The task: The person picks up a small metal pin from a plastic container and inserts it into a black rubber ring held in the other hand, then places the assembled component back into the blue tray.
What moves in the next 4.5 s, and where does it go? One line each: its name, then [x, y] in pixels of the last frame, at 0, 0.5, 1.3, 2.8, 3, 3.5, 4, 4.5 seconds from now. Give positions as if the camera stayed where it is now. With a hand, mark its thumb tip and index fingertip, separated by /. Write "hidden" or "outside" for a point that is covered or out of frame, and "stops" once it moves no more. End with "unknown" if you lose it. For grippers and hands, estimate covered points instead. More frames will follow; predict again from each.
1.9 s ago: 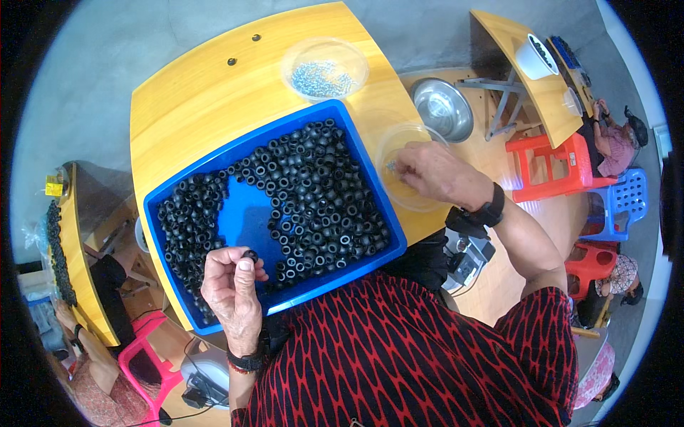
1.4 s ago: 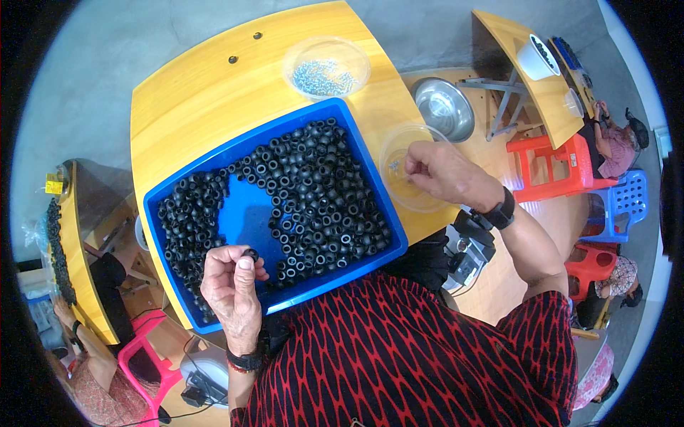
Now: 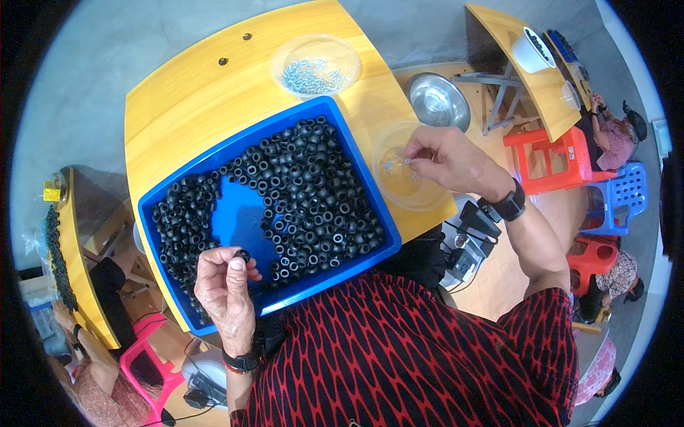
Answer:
black rubber ring: [243, 256] [242, 256] [244, 253] [225, 255] [224, 257] [225, 256] [227, 255] [236, 254]
small metal pin: [406, 161] hidden hidden [244, 208] [233, 220] [227, 238] [221, 254] [220, 256]
left hand: [237, 255]/[237, 255] [236, 255]/[236, 256] [238, 255]/[236, 254] [221, 259]/[222, 247] [220, 259]/[221, 247] [221, 258]/[221, 245] [223, 259]/[223, 248] [233, 259]/[233, 250]
right hand: [416, 163]/[414, 158] [420, 173]/[422, 167] [403, 183]/[398, 176] [252, 201]/[246, 200] [235, 213]/[231, 212] [229, 234]/[226, 228] [230, 249]/[224, 241] [239, 260]/[227, 249]

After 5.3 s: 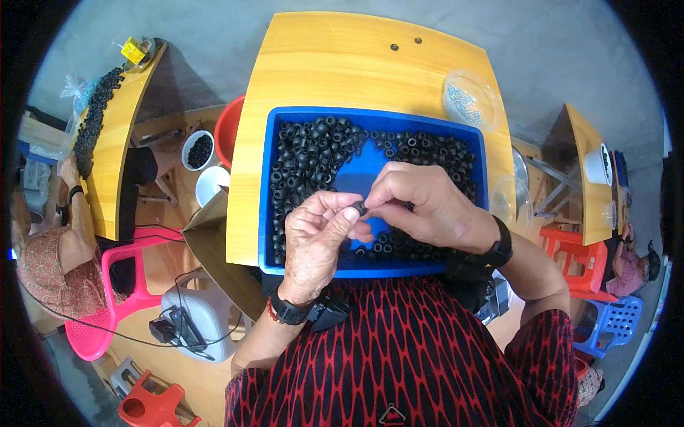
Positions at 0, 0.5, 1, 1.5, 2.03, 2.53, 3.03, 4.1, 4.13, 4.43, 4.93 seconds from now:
black rubber ring: [359, 208] [308, 199] [282, 200] [288, 200] [293, 198] [304, 199] [340, 196] [345, 201] stops
left hand: [354, 210]/[357, 201] [301, 206]/[301, 190] [277, 206]/[272, 193] [285, 204]/[280, 192] [290, 203]/[285, 190] [298, 202]/[297, 189] [330, 200]/[335, 186] [341, 200]/[343, 194] stops
right hand: [378, 210]/[380, 205] [386, 173]/[380, 166] [368, 157]/[363, 153] [374, 171]/[373, 167] [372, 170]/[371, 167] [371, 175]/[370, 169] [362, 189]/[361, 185] [362, 195]/[354, 195] stops

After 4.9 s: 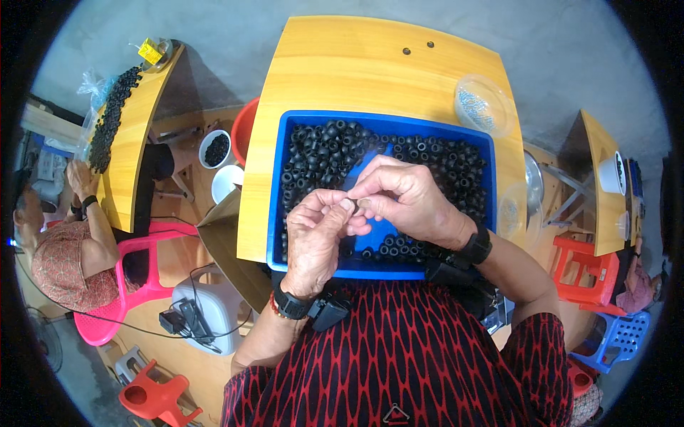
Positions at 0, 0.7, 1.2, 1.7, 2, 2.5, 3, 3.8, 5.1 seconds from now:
black rubber ring: [354, 205] [353, 207] [357, 207] [361, 203] [360, 203] [364, 207] [373, 213] [343, 208] hidden
left hand: [344, 200]/[351, 198] [345, 202]/[351, 204] [348, 203]/[351, 202] [354, 204]/[356, 202] [356, 205]/[355, 207] [363, 212]/[359, 214] [371, 218]/[367, 220] [335, 207]/[339, 208] [206, 241]/[204, 237]
right hand: [367, 201]/[356, 198] [362, 205]/[357, 199] [357, 225]/[373, 209] [368, 214]/[386, 201] [363, 217]/[381, 207] [369, 228]/[390, 216] [373, 234]/[389, 215] [381, 188]/[390, 182] unknown

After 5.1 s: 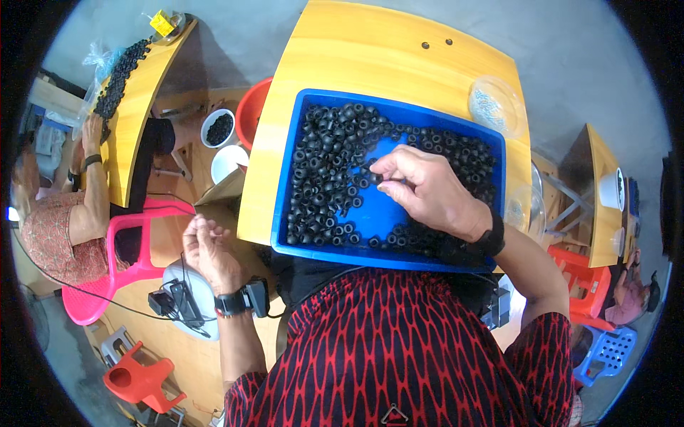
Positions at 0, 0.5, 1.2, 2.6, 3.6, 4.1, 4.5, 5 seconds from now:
black rubber ring: hidden [389, 219] [359, 191] [369, 196] [388, 199] [394, 204] [389, 206] [336, 176]
small metal pin: hidden hidden hidden [514, 212] [459, 190] [400, 199] [395, 204] hidden
left hand: [204, 221]/[202, 217] [384, 228]/[375, 211] [355, 190]/[356, 182] [367, 195]/[364, 186] [383, 200]/[385, 189] [392, 211]/[389, 195] [383, 206]/[384, 198] [330, 182]/[328, 169]

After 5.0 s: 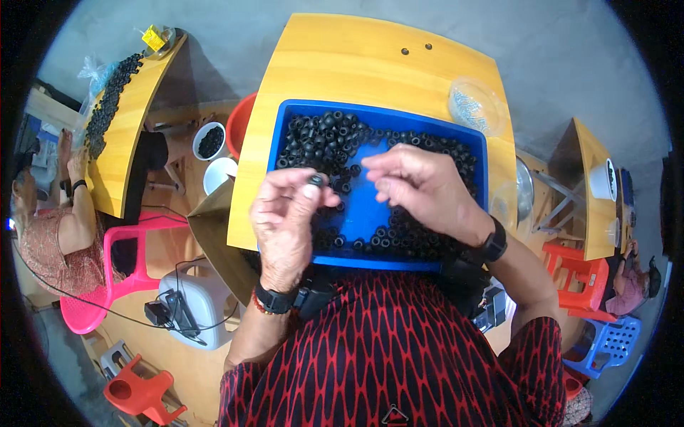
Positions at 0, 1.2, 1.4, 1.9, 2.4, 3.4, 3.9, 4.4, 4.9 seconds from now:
black rubber ring: [317, 180] [291, 179] [289, 181] [296, 181] [349, 194] [361, 195] stops
left hand: [312, 186]/[310, 174] [285, 185]/[281, 173] [285, 185]/[281, 173] [291, 184]/[288, 174] [342, 195]/[344, 185] [357, 195]/[359, 186] [357, 198]/[357, 192] [354, 194]/[357, 189] [352, 194]/[356, 191]
right hand: [382, 184]/[369, 168] [361, 191]/[358, 182] [359, 178]/[357, 171] [364, 178]/[365, 170] [372, 193]/[374, 184] [376, 194]/[371, 187] [373, 194]/[365, 193] [366, 192]/[361, 189] [368, 211]/[362, 186]

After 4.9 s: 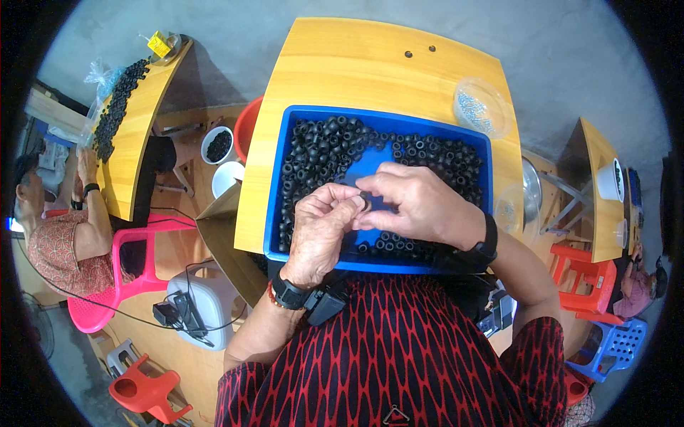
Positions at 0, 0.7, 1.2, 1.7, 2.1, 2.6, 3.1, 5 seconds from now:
black rubber ring: [364, 203] [369, 199] [363, 201] [192, 214] hidden hidden hidden hidden
black rubber ring: hidden hidden hidden [361, 190] [359, 190] [374, 200] [394, 213] [404, 215]
left hand: [355, 198]/[359, 194] [363, 199]/[365, 202] [363, 205]/[363, 206] [190, 221]/[189, 215] [224, 240]/[225, 238] [264, 222]/[269, 213] [389, 213]/[383, 200] [396, 218]/[396, 205]
right hand: [370, 214]/[365, 190] [372, 214]/[387, 203] [371, 216]/[382, 212] [382, 188]/[379, 178] [368, 197]/[364, 186] [353, 230]/[356, 215] [423, 242]/[428, 229] [431, 206]/[431, 201]

